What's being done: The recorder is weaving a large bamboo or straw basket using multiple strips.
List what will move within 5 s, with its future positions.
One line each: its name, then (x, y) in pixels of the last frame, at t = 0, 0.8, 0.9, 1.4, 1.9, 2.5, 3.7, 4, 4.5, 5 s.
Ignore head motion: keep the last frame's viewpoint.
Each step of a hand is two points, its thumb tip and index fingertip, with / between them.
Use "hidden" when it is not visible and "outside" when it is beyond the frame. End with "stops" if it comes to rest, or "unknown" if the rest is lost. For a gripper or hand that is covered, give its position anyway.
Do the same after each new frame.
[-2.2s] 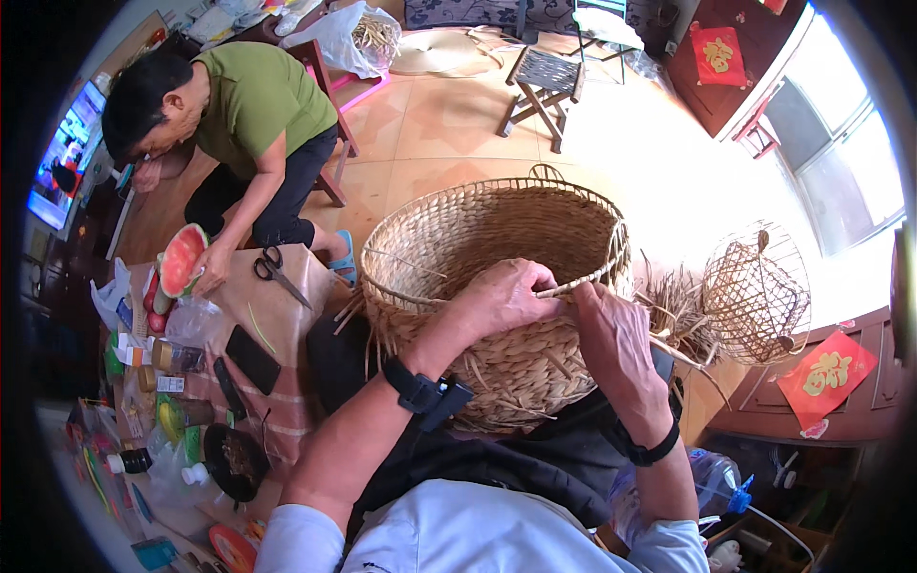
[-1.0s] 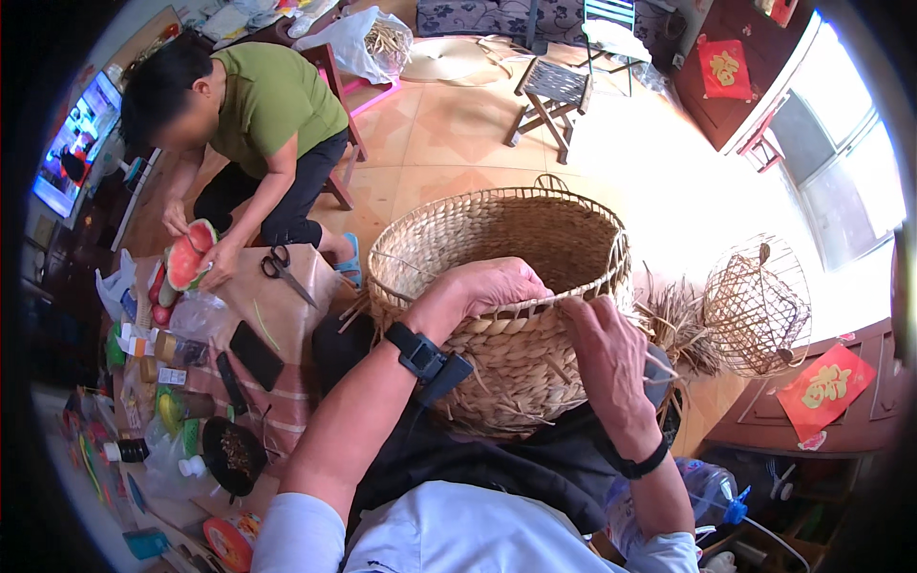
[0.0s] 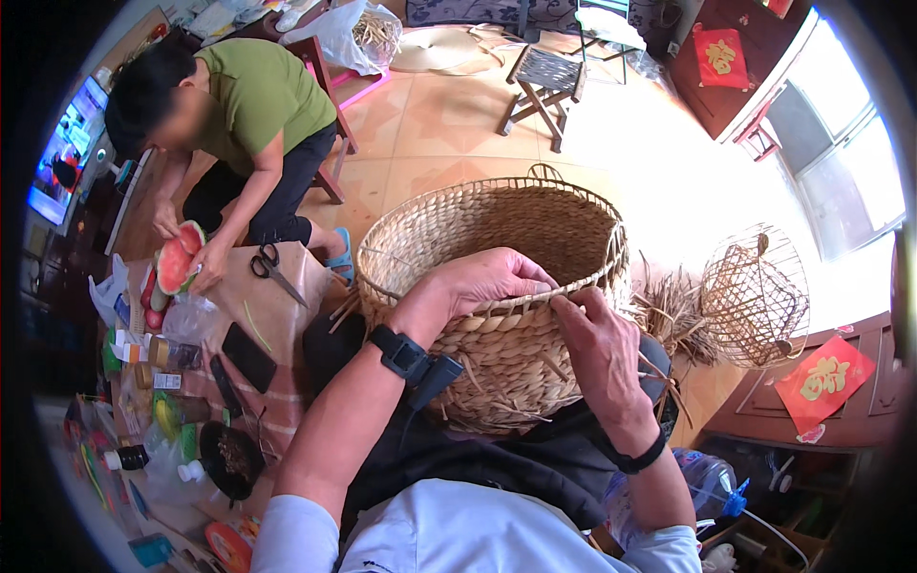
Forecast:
bunch of straw weaving strips: (565, 301) (521, 274) (512, 262) (504, 241) (612, 242) (581, 303) (573, 316) (590, 319) (580, 354) (543, 344)
left hand: (551, 288)/(560, 293) (507, 257)/(509, 247) (498, 244)/(499, 235) (537, 311)/(520, 292) (548, 310)/(553, 286) (560, 303)/(558, 311) (563, 305)/(550, 286) (567, 308)/(551, 293) (580, 328)/(554, 312) (531, 337)/(507, 317)
right hand: (569, 327)/(561, 300) (563, 273)/(572, 264) (542, 270)/(557, 267) (535, 242)/(541, 247) (620, 249)/(623, 235) (577, 331)/(586, 305) (589, 323)/(587, 307) (620, 332)/(620, 326) (589, 367)/(600, 370) (542, 389)/(548, 384)

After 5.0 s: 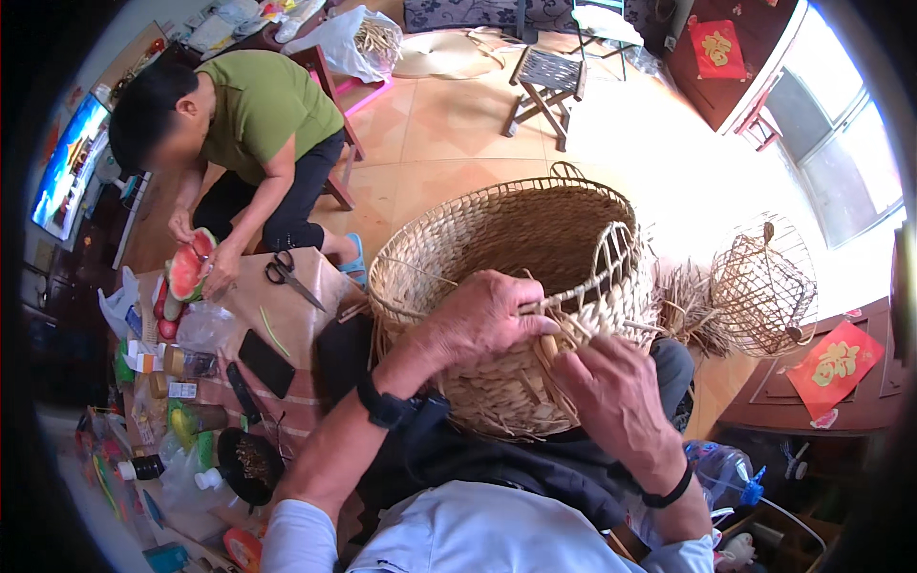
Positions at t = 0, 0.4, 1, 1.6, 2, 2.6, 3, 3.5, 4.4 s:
bunch of straw weaving strips: (567, 335) (567, 317) (545, 335) (543, 328) (523, 315) (551, 284) (544, 277) (541, 281) (546, 284)
left hand: (555, 330)/(530, 311) (543, 305)/(513, 289) (528, 295)/(510, 285) (545, 281)/(531, 281) (546, 281)/(534, 283) (550, 296)/(529, 289) (544, 277)/(535, 273) (537, 261)/(537, 283) (532, 262)/(538, 267)
right hand: (567, 380)/(573, 374) (607, 335)/(611, 327) (561, 366)/(582, 347) (553, 341)/(548, 357) (543, 326)/(559, 328) (559, 276)/(574, 286) (550, 284)/(567, 289) (556, 284)/(565, 282) (565, 278)/(578, 282)

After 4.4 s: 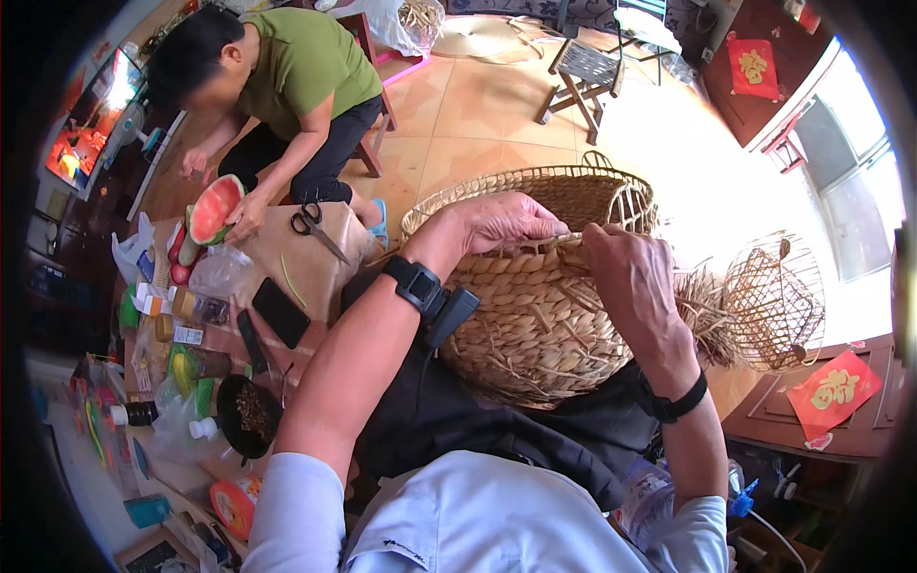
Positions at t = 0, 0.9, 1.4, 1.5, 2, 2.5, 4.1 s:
large woven straw basket: (530, 284) (525, 275) (528, 270) (528, 269) (529, 270) (544, 265) (537, 266)
bunch of straw weaving strips: (573, 254) (572, 259) (548, 208) (534, 207) (539, 198) (605, 197) (587, 261)
left hand: (561, 232)/(565, 239) (543, 236)/(555, 239) (545, 203)/(536, 188) (534, 206)/(512, 183) (551, 256)/(533, 241) (552, 260)/(539, 247) (566, 263)/(585, 254)
right hand: (594, 246)/(606, 252) (594, 278)/(610, 275) (556, 219)/(576, 207) (553, 221)/(571, 212) (559, 169)/(559, 172) (646, 131)/(638, 122) (591, 271)/(595, 247)

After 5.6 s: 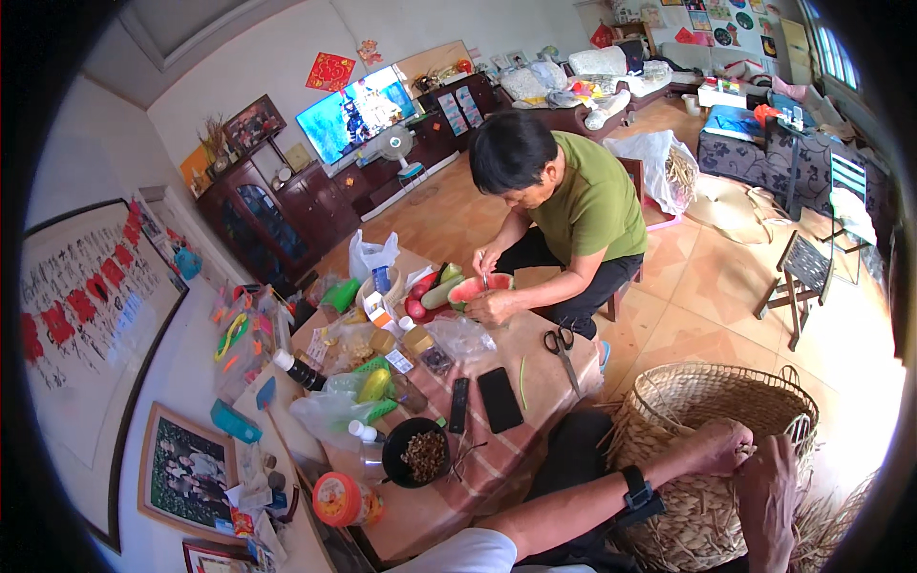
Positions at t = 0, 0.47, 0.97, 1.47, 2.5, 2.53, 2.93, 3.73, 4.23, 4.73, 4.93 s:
large woven straw basket: (714, 461) (721, 468) (717, 458) (727, 471) (758, 495) (756, 491) (753, 484) (753, 487) (756, 484) (749, 472) (740, 465)
bunch of straw weaving strips: (747, 458) (775, 473) (772, 487) (768, 501) (750, 492) (748, 488) (744, 483) (750, 485) (758, 482) stops
left hand: (742, 460)/(738, 450) (749, 469)/(746, 458) (744, 466)/(743, 455) (744, 475)/(739, 465) (739, 444)/(734, 431) (736, 442)/(731, 428) (732, 438)/(725, 423) (734, 439)/(729, 426) (737, 447)/(733, 435) (741, 451)/(738, 447) (741, 449)/(736, 452)
right hand: (746, 472)/(759, 465) (791, 478)/(797, 489) unknown

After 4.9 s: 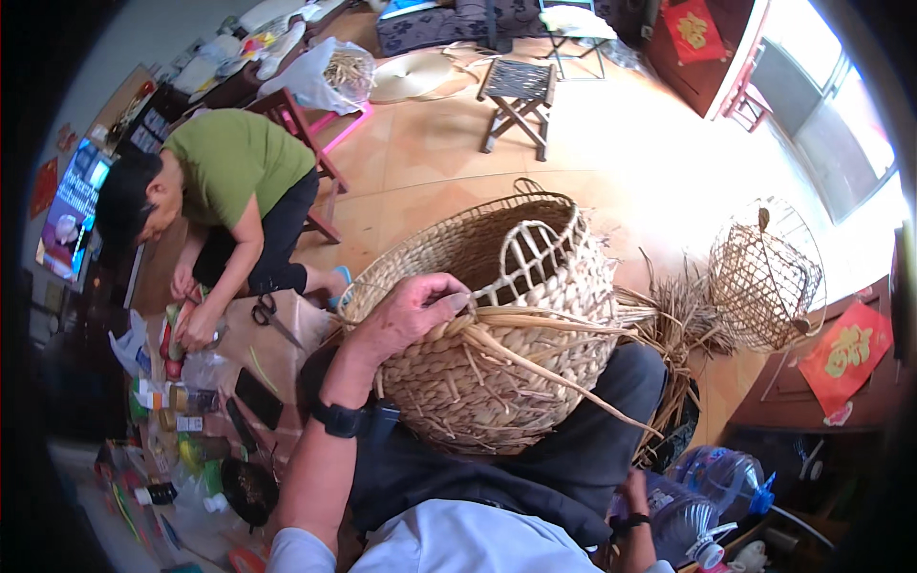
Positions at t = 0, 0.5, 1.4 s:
large woven straw basket: (480, 318) (463, 328) (450, 333)
bunch of straw weaving strips: (533, 319) (537, 315) (497, 321)
single straw strip: (618, 406) (616, 331) (485, 318)
left hand: (464, 305)/(466, 308) (481, 315)/(482, 304) (482, 311)/(481, 295)
right hand: (615, 474)/(616, 479) (646, 341)/(643, 323) (495, 316)/(496, 303)

